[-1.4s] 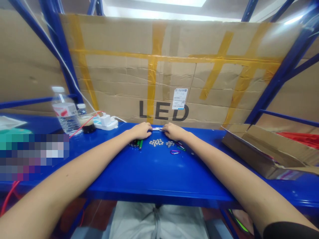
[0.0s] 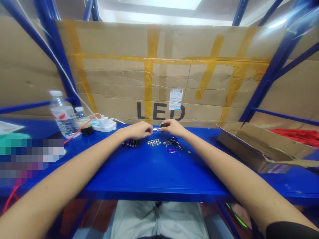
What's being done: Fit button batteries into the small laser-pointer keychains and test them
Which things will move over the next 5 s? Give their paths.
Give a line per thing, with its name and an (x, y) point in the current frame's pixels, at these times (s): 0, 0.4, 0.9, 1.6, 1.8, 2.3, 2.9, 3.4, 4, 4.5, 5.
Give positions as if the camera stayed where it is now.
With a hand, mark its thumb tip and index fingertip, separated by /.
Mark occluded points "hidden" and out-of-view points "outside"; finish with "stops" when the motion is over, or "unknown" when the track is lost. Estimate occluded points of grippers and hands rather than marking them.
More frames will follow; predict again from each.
green laser-pointer barrel: (162, 125) (162, 131) (161, 131) (160, 131) (160, 131) (160, 130) (161, 128) (161, 127) (161, 125) hidden hidden
left hand: (150, 134)/(152, 135) (146, 141)/(147, 143) (145, 137)/(146, 139) (156, 133)/(159, 132) (157, 131)/(159, 131) (158, 129)/(163, 128) (159, 129)/(164, 127) (158, 128)/(161, 127) (157, 129)/(161, 128) (158, 129)/(164, 127) (157, 128)/(161, 124)
right hand: (160, 129)/(159, 129) (161, 135)/(159, 134) (160, 135)/(158, 135) (158, 136)/(156, 136) (158, 135)/(155, 135) (157, 131)/(155, 132) (159, 127)/(154, 128) (159, 126)/(155, 127) (159, 126)/(156, 127) (160, 125)/(157, 127) (161, 124)/(156, 124)

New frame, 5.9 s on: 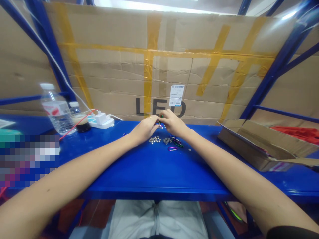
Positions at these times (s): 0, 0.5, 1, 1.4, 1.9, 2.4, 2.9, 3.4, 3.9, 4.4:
green laser-pointer barrel: (161, 117) hidden hidden hidden hidden hidden (160, 120) (162, 127) stops
left hand: (158, 125)/(159, 123) (158, 123)/(161, 123) (159, 123)/(161, 124) (159, 123)/(161, 123) (158, 123)/(161, 123) (159, 123)/(161, 122) (159, 123)/(159, 121) (151, 121)/(153, 122) (152, 126)/(154, 126) (152, 134)/(155, 137)
right hand: (162, 120)/(153, 121) (161, 122)/(153, 122) (162, 122)/(153, 121) (161, 122)/(152, 120) (161, 121)/(153, 120) (163, 120)/(153, 118) (162, 119)/(154, 115) (160, 129)/(156, 128) (163, 126)/(158, 127) (164, 128)/(160, 130)

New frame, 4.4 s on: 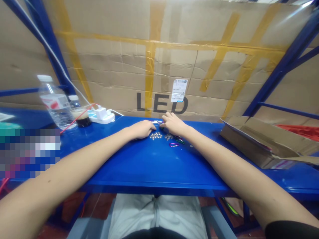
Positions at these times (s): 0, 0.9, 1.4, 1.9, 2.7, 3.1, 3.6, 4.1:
left hand: (153, 130)/(156, 133) (146, 136)/(147, 136) (153, 128)/(156, 129) (147, 129)/(150, 133) (160, 128)/(162, 131) (157, 129)/(160, 131) (156, 128)/(160, 129) (158, 125)/(161, 124)
right hand: (165, 124)/(161, 126) (166, 124)/(161, 127) (171, 124)/(163, 122) (169, 125)/(163, 123) (167, 124)/(165, 122) (167, 125)/(163, 123) (166, 126)/(162, 125) (165, 127)/(161, 125)

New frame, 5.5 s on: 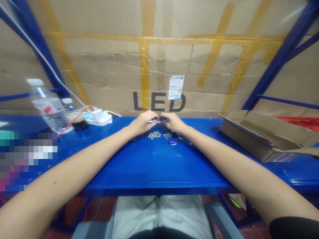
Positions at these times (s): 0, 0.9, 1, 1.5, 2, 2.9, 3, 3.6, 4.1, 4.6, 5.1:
left hand: (157, 121)/(159, 121) (154, 128)/(156, 128) (156, 128)/(158, 128) (159, 128)/(162, 130) (157, 130)/(160, 132) (160, 119)/(163, 118) (160, 119)/(163, 118) (159, 118)/(161, 118) (149, 127)/(149, 130) stops
right hand: (162, 121)/(158, 121) (165, 121)/(158, 123) (167, 120)/(161, 121) (171, 121)/(166, 119) (171, 121)/(166, 119) (162, 122)/(160, 119) (162, 122)/(160, 119) (163, 122)/(162, 118) (162, 126)/(161, 123) (161, 128)/(159, 127) (161, 128)/(159, 126)

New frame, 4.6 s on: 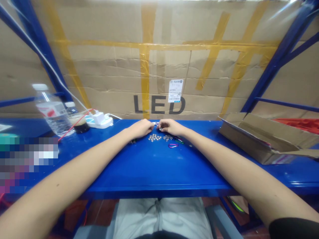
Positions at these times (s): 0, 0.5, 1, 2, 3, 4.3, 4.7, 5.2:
left hand: (150, 129)/(150, 133) (151, 128)/(151, 132) (151, 128)/(152, 128) (156, 128)/(157, 127) (149, 134)/(155, 135) (151, 133)/(152, 135) (158, 127)/(159, 128) (158, 128)/(160, 126)

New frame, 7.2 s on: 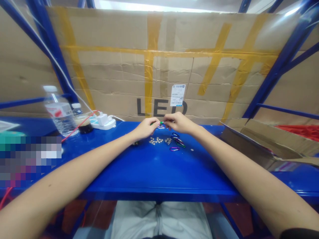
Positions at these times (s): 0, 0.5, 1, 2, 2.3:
left hand: (161, 122)/(159, 127) (162, 125)/(163, 126) (163, 125)/(164, 127) (159, 122)/(159, 123) (160, 117)/(161, 120)

